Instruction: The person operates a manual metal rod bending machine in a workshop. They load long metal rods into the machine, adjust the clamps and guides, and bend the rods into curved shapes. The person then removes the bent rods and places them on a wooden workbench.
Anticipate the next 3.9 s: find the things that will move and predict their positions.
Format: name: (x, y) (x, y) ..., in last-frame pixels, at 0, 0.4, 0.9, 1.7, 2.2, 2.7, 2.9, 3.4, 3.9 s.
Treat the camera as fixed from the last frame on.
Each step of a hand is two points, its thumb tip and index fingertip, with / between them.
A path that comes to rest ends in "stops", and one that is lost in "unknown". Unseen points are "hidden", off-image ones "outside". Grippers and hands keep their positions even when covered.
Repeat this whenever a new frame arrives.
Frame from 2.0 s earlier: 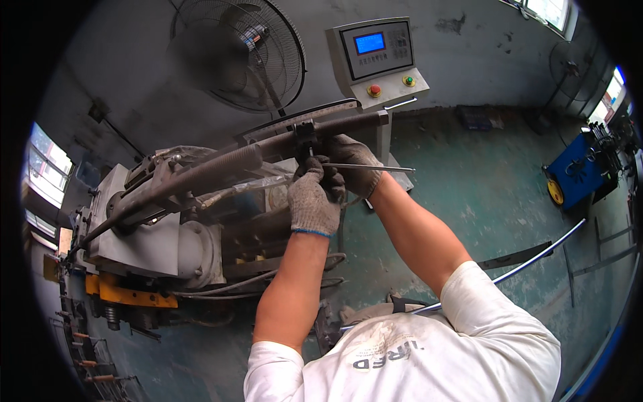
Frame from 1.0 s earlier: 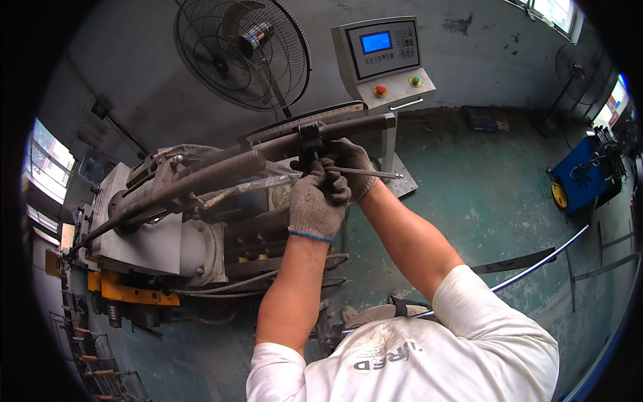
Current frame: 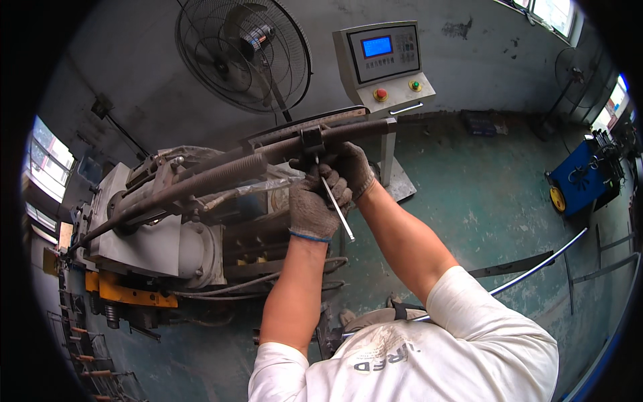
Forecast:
long silver L-shaped hex key: (336, 204) (335, 194) (364, 184) (366, 174) (364, 171) (350, 173) (340, 182) (276, 187) (299, 218)
left hand: (314, 169)/(323, 170) (315, 167)/(323, 171) (314, 164)/(323, 166) (317, 162)/(326, 163) (319, 165)/(325, 167) (230, 139)/(227, 141) (235, 140)/(234, 147) (237, 139)/(236, 146) (273, 122)/(272, 118)
right hand: (333, 140)/(309, 144) (332, 137)/(308, 139) (331, 139)/(309, 142) (337, 156)/(327, 145) (398, 138)/(371, 170) (368, 134)/(363, 175) (326, 155)/(335, 186) (258, 209)/(261, 208) (256, 234)/(275, 237)

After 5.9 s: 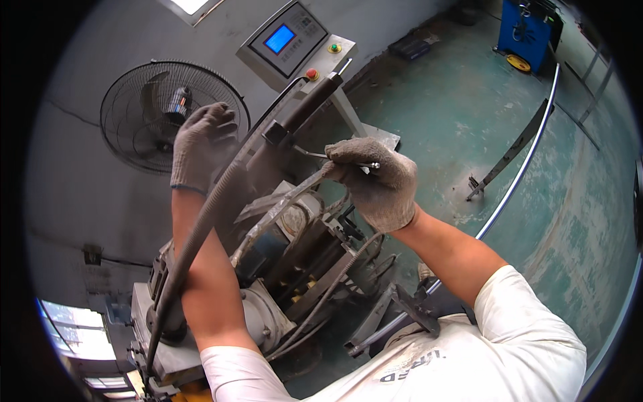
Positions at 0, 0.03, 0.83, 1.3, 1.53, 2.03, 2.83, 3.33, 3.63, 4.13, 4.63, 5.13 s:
long silver L-shaped hex key: (337, 159) (337, 158) (335, 156) (339, 145) (344, 152) (341, 143) (351, 123) (349, 115) (349, 110) (361, 86) (333, 114) (353, 114)
left hand: (212, 103)/(223, 103) (221, 102)/(231, 102) (275, 136)/(284, 129) (273, 114)/(288, 107) (271, 114)/(286, 107) (271, 111)/(286, 101) (278, 112)/(289, 104) (274, 114)/(288, 105) (277, 119)/(288, 107) (280, 131)/(291, 127) (278, 109)/(288, 104) (263, 113)/(281, 103)
right hand: (330, 167)/(335, 153) (331, 167)/(333, 152) (318, 162)/(321, 149) (310, 150)/(317, 144) (310, 155)/(318, 149) (309, 149)/(314, 146) (326, 127)/(332, 125) (321, 123)/(328, 120) (344, 95)/(349, 97) (357, 75)/(372, 66) (342, 99)/(345, 111) (333, 103)/(332, 104)

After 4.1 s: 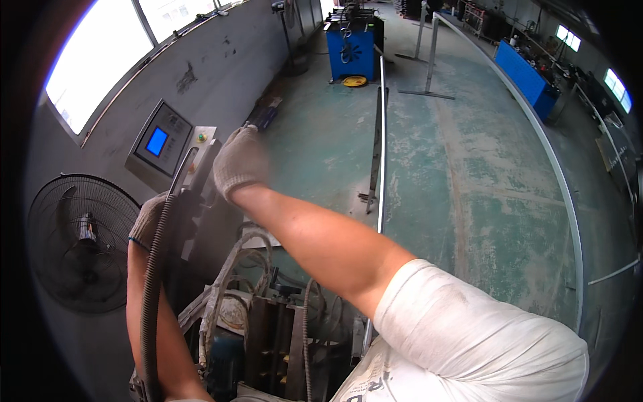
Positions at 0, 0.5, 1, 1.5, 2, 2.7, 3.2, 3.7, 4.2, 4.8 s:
long silver L-shaped hex key: (237, 151) (224, 189) (240, 175) (247, 167) (232, 157) (237, 159) (235, 163) (240, 166) (232, 175) (228, 182)
left hand: (191, 206)/(198, 201) (183, 190)/(188, 187) (173, 195)/(182, 188) (187, 189)/(193, 189) (180, 205)/(185, 204) (184, 196)/(190, 203) (186, 192)/(191, 196) (184, 182)/(194, 179) (181, 187)/(191, 196) (190, 198)/(192, 199)
right hand: (232, 143)/(240, 132) (227, 172)/(232, 183) (222, 172)/(221, 175) (221, 175)/(224, 176) (211, 183)/(217, 180) (213, 161)/(222, 160) (223, 173)/(229, 166) (231, 193)/(235, 178) (222, 174)/(224, 171) (230, 194)/(226, 178)

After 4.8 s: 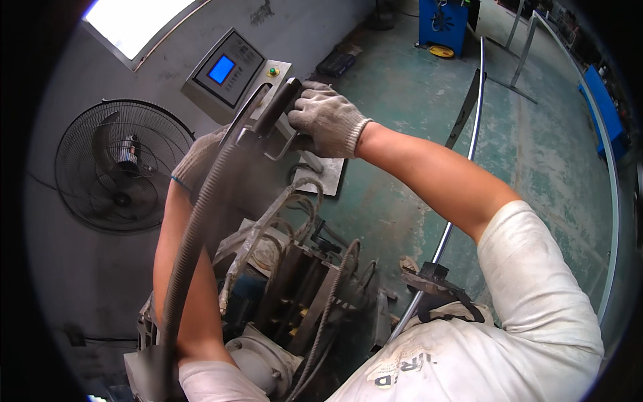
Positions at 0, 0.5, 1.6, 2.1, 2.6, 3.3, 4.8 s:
long silver L-shaped hex key: (298, 128) (297, 135) (274, 118) (251, 127) (348, 146) (475, 74) outside
left hand: (249, 139)/(251, 140) (235, 152)/(242, 147) (153, 166)/(157, 168) (204, 254)/(197, 250) (365, 168)/(358, 169) (473, 82)/(475, 83) (429, 13)/(423, 15)
right hand: (297, 141)/(297, 124) (292, 156)/(298, 138) (268, 157)/(275, 139) (271, 140)/(267, 139) (376, 158)/(360, 149) (496, 90)/(493, 83) outside

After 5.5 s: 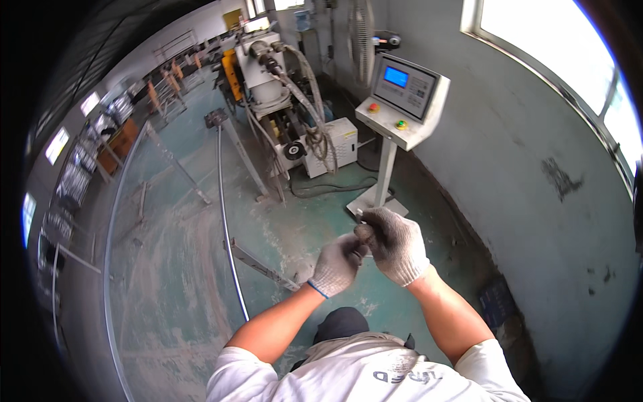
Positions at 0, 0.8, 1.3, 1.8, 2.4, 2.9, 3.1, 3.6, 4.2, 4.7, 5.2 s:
long silver L-shaped hex key: (363, 219) (237, 104) (242, 80) (254, 71) (256, 70) (263, 69) (260, 68) (259, 66) stops
left hand: (360, 248)/(362, 247) (248, 102)/(251, 105) (252, 78)/(255, 79) (264, 70)/(266, 72) (265, 70)/(267, 72) (267, 68)/(269, 70) (266, 68)/(269, 70) (257, 59)/(260, 60) (251, 50)/(254, 53) (256, 56)/(255, 59) (256, 65)/(251, 62)
right hand: (361, 229)/(366, 217) (312, 85)/(312, 88) (285, 60)/(279, 73) (282, 61)/(278, 68) (280, 67)/(282, 66) (282, 58)/(280, 73) (280, 58)/(279, 72) (274, 63)/(277, 66) (280, 64)/(280, 69) stops

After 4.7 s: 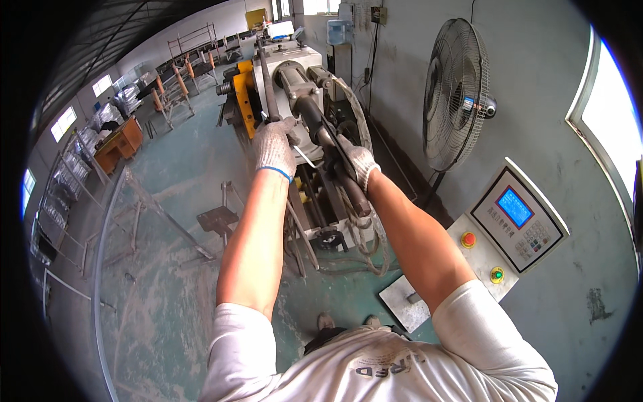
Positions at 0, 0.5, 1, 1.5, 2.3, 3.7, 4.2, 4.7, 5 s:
long silver L-shaped hex key: (294, 147) (291, 152) (285, 153) (304, 179) (307, 184) (295, 159) (302, 147) (318, 154) (317, 151)
left hand: (292, 115)/(291, 121) (296, 145)/(284, 135) (290, 143)/(282, 139) (323, 183)/(308, 180) (317, 176)/(314, 171) (288, 144)/(293, 147) (306, 141)/(311, 144) (318, 143)/(323, 144) (313, 135)/(319, 137)
right hand: (336, 137)/(334, 152) (336, 137)/(332, 147) (328, 140)/(327, 149) (327, 134)/(328, 145) (343, 140)/(334, 156) (336, 149)/(335, 143) (330, 139)/(335, 150) (328, 155)/(333, 148) (334, 149)/(337, 147)

